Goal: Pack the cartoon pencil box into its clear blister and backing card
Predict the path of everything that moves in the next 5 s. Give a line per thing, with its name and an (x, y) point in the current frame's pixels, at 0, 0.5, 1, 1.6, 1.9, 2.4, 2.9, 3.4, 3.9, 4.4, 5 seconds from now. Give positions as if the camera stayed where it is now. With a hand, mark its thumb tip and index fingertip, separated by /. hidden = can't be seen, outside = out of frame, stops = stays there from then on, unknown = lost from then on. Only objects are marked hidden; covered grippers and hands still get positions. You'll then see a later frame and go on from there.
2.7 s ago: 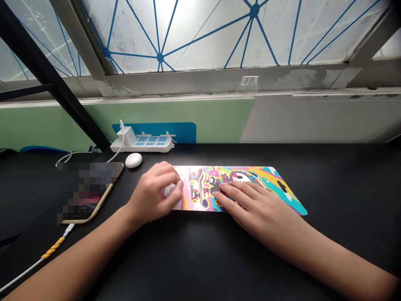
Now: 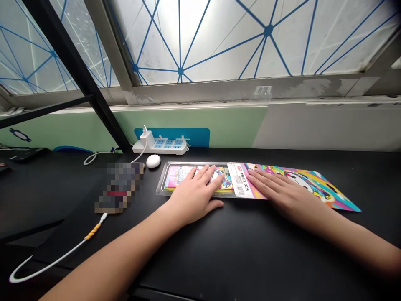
cartoon pencil box: (204, 180) (207, 178) (225, 174) (225, 174) (220, 177) (217, 180) (219, 178) (219, 176) (224, 176) (227, 176) (233, 218)
clear plastic blister: (208, 181) (214, 180) (233, 175) (234, 172) (232, 173) (225, 177) (227, 177) stops
colorful printed backing card: (288, 185) (345, 193) (238, 234) (232, 214) (229, 215) (229, 215) (228, 211) stops
left hand: (225, 205)/(224, 178) (225, 198)/(223, 174) (233, 181)/(237, 173) (235, 194)/(238, 176) (227, 178)/(231, 181) (227, 189)/(229, 178) (226, 184)/(231, 180) (220, 174)/(226, 175) (217, 179)/(215, 170) (209, 175)/(200, 162) (183, 217)/(190, 209)
right hand: (268, 191)/(250, 178) (322, 195)/(303, 168) (191, 259)/(191, 226) (205, 239)/(192, 209) (205, 241)/(194, 210) (202, 233)/(195, 219) (202, 224)/(201, 221) (231, 182)/(228, 182) (244, 184)/(243, 169) (247, 185)/(251, 171) (299, 247)/(280, 240)

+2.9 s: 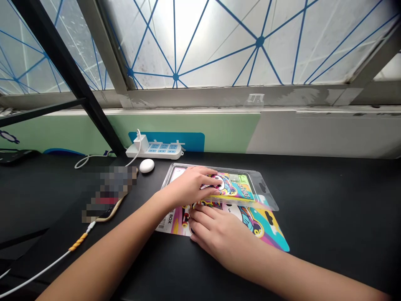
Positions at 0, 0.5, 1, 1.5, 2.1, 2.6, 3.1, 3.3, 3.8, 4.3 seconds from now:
cartoon pencil box: (211, 185) (211, 182) (216, 182) (219, 182) (223, 227) (228, 230) (229, 225) (229, 227) (229, 222) (234, 219)
left hand: (218, 191)/(223, 187) (212, 181)/(218, 181) (209, 186)/(207, 176) (201, 181)/(193, 168) (173, 226)/(180, 218) (178, 238)/(184, 202) (179, 245)/(178, 194) (177, 249)/(176, 192) (180, 237)/(178, 202) (183, 233)/(182, 211)
right hand: (193, 233)/(191, 230) (223, 190)/(220, 189) (236, 191)/(236, 175) (239, 192)/(243, 178) (287, 258)/(268, 251) (266, 258)/(263, 221) (270, 253)/(256, 207) (261, 217)/(260, 213) (285, 221)/(255, 209) (264, 231)/(256, 212)

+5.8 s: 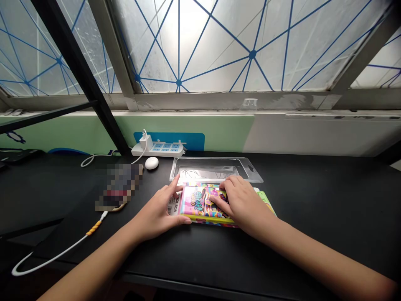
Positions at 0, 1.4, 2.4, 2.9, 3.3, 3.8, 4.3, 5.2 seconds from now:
cartoon pencil box: (224, 205) (226, 206) (213, 163) (212, 170) (213, 169) (206, 167) (201, 169) (197, 187)
clear plastic blister: (215, 170) (215, 170) (215, 170) (215, 170) (218, 167) (211, 167) (206, 168) (201, 186)
colorful printed backing card: (221, 203) (221, 203) (221, 203) (221, 203) (221, 203) (227, 220) (229, 226) (270, 200)
left hand: (189, 220)/(180, 174) (172, 194)/(183, 181) (195, 171)/(183, 147) (193, 173)/(184, 157) (193, 179)/(199, 167) (197, 178)/(193, 162) (197, 167)/(198, 166) (201, 184)/(201, 174)
right hand: (211, 196)/(222, 195) (276, 214)/(265, 192) (241, 175)/(242, 158) (241, 177)/(237, 163) (238, 210)/(230, 196) (234, 241)/(223, 213) (227, 207)/(233, 200) (252, 175)/(258, 183)

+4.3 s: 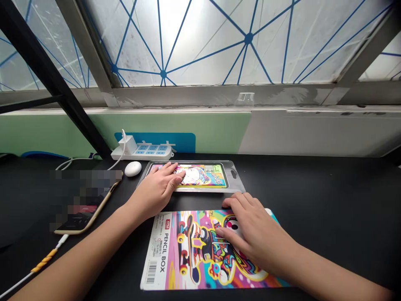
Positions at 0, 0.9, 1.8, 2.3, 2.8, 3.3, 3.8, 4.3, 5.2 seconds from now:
cartoon pencil box: (187, 176) (181, 199) (189, 202) (197, 209) (210, 211) hidden hidden hidden (215, 184)
clear plastic blister: (191, 176) (184, 200) (192, 204) (201, 211) (216, 213) hidden hidden hidden (218, 184)
colorful printed backing card: (219, 249) (269, 214) (294, 217) (268, 223) (248, 219) (229, 215) (223, 216) (229, 221) (228, 200)
left hand: (181, 175)/(185, 172) (185, 196)/(187, 182) (186, 204)/(189, 189) (197, 210)/(202, 196) (154, 164)/(166, 162) (154, 168)/(170, 164) (176, 185)/(173, 167) (180, 179)/(169, 162) (159, 172)/(169, 186)
right hand: (217, 223)/(225, 214) (248, 184)/(255, 192) (261, 193)/(280, 195) (240, 192)/(256, 201) unknown

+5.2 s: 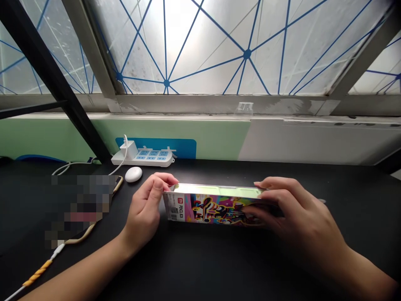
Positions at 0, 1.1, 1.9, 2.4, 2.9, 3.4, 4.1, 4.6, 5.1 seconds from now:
cartoon pencil box: (219, 191) (216, 209) (211, 201) (210, 200) hidden hidden hidden hidden hidden
clear plastic blister: (222, 191) (218, 213) (213, 200) (212, 200) hidden hidden hidden hidden hidden
colorful printed backing card: (232, 208) (222, 227) (214, 190) (213, 190) (221, 196) (220, 197) (220, 199) (221, 201) (225, 201)
left hand: (164, 179)/(173, 193) (185, 223)/(194, 190) (179, 193)/(170, 161) (184, 205)/(187, 188) (181, 207)/(181, 206) (168, 183)/(160, 189) (174, 184)/(159, 195) stops
right hand: (253, 205)/(261, 202) (242, 229)/(233, 189) (237, 217)/(240, 181) (246, 212)/(243, 198) (241, 214)/(233, 205) (245, 190)/(248, 177) (254, 186)/(249, 174) (246, 197)/(243, 181) (181, 222)/(173, 199)

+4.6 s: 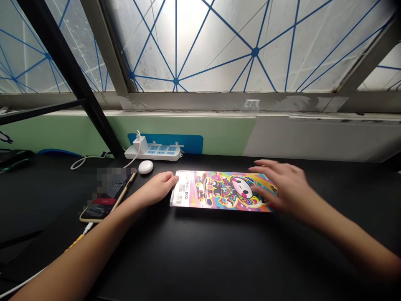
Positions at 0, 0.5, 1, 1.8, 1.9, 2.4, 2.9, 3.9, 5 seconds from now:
cartoon pencil box: hidden hidden (213, 190) (193, 183) (194, 183) (190, 177) (204, 177) (213, 176) (209, 177)
clear plastic blister: hidden hidden (218, 191) (197, 184) (198, 184) (195, 178) (208, 178) (214, 176) (214, 176)
colorful printed backing card: (227, 191) (231, 190) (275, 195) (272, 193) (273, 193) (291, 192) (219, 218) stops
left hand: (184, 177)/(170, 186) (182, 177)/(171, 186) (177, 175)/(166, 185) (205, 200)/(204, 177) (204, 201)/(203, 177) (193, 184)/(193, 169) (208, 186)/(208, 171) (185, 168)/(196, 156) (205, 185)/(208, 175)
right hand: (250, 188)/(247, 173) (191, 208)/(183, 188) (243, 204)/(223, 190) (246, 199)/(225, 187) (249, 198)/(227, 187) (271, 205)/(245, 187) (177, 243)/(172, 224) (186, 251)/(175, 217) (229, 181)/(228, 170)

